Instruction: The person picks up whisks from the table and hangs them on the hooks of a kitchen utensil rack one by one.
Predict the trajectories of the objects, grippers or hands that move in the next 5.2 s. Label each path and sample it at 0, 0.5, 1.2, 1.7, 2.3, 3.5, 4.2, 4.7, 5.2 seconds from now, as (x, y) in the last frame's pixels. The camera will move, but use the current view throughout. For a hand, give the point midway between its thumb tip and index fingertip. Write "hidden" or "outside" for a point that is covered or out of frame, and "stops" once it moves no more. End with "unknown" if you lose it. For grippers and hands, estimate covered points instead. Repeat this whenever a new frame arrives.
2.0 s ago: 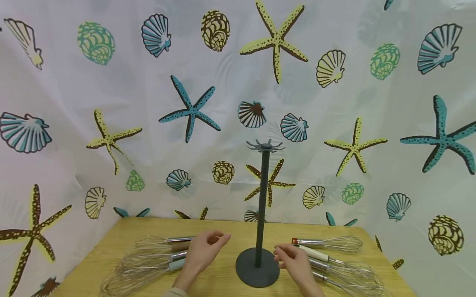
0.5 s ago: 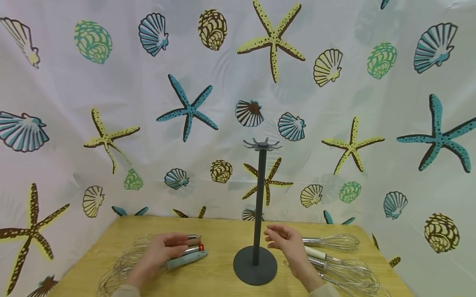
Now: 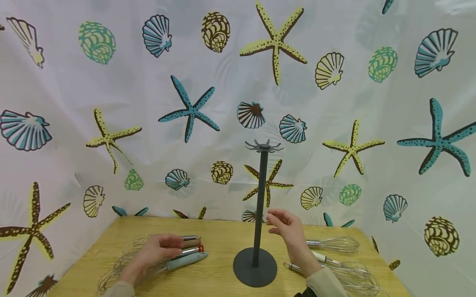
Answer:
whisk with light blue handle: (158, 269) (158, 269) (158, 269) (158, 269) (162, 270) (162, 273) (165, 263) (172, 256) (175, 252)
left hand: (177, 235) (179, 239) (176, 243) (175, 248) (173, 250) (176, 255) (184, 242) (187, 230) (189, 226)
right hand: (252, 207) (261, 184) (263, 164) (267, 151) (261, 147) (262, 150) stops

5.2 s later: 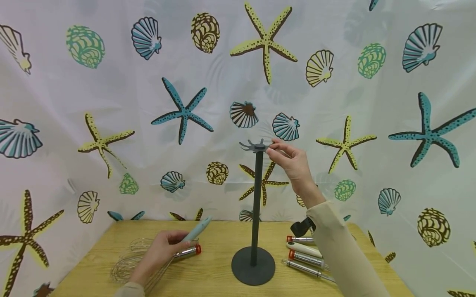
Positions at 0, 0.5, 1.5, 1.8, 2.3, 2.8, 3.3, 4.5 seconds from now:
whisk with light blue handle: (171, 254) (177, 246) (188, 232) (192, 230) (198, 220) (204, 212) (213, 206) (223, 198)
left hand: (185, 227) (187, 219) (190, 202) (193, 200) (198, 194) (201, 187) (207, 183) (217, 172)

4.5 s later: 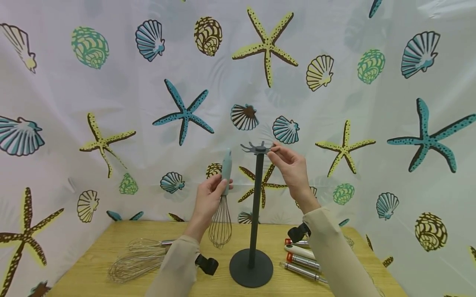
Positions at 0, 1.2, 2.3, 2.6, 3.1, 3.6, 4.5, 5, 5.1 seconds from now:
whisk with light blue handle: (223, 199) (227, 186) (236, 190) (238, 192) (241, 193) (241, 193) (242, 193) (246, 190) (246, 190)
left hand: (217, 174) (222, 166) (229, 170) (231, 171) (232, 171) (231, 175) (229, 179) (225, 181) (224, 182)

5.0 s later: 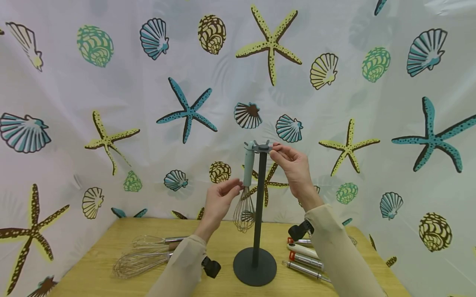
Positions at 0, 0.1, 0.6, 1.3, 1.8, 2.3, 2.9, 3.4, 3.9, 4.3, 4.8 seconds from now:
left hand: (228, 180) (227, 180) (216, 190) (208, 206) (204, 212) (196, 217) (189, 225) (183, 230) (179, 232) (178, 232) (176, 236)

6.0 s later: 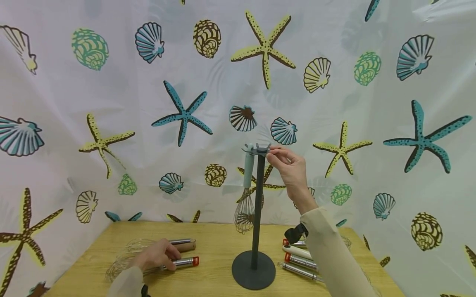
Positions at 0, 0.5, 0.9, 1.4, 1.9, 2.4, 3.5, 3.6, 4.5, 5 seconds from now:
steel whisk with red tip: (156, 266) (161, 262) (168, 260) (176, 248) (183, 243) (191, 236) (199, 229) (200, 227) (205, 225) (208, 224)
left hand: (172, 251) (180, 245) (185, 241) (190, 229) (191, 220) (194, 212) (198, 205) (198, 204) (203, 199) (204, 199)

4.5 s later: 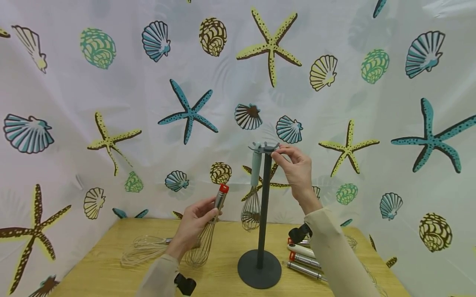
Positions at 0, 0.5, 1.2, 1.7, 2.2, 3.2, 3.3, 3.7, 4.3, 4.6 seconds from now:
steel whisk with red tip: (210, 223) (213, 222) (219, 212) (223, 208) (226, 204) (234, 192) (234, 191) (234, 187) (238, 185) (238, 184)
left hand: (208, 197) (210, 197) (215, 188) (218, 185) (221, 181) (228, 169) (228, 168) (227, 163) (230, 161) (230, 160)

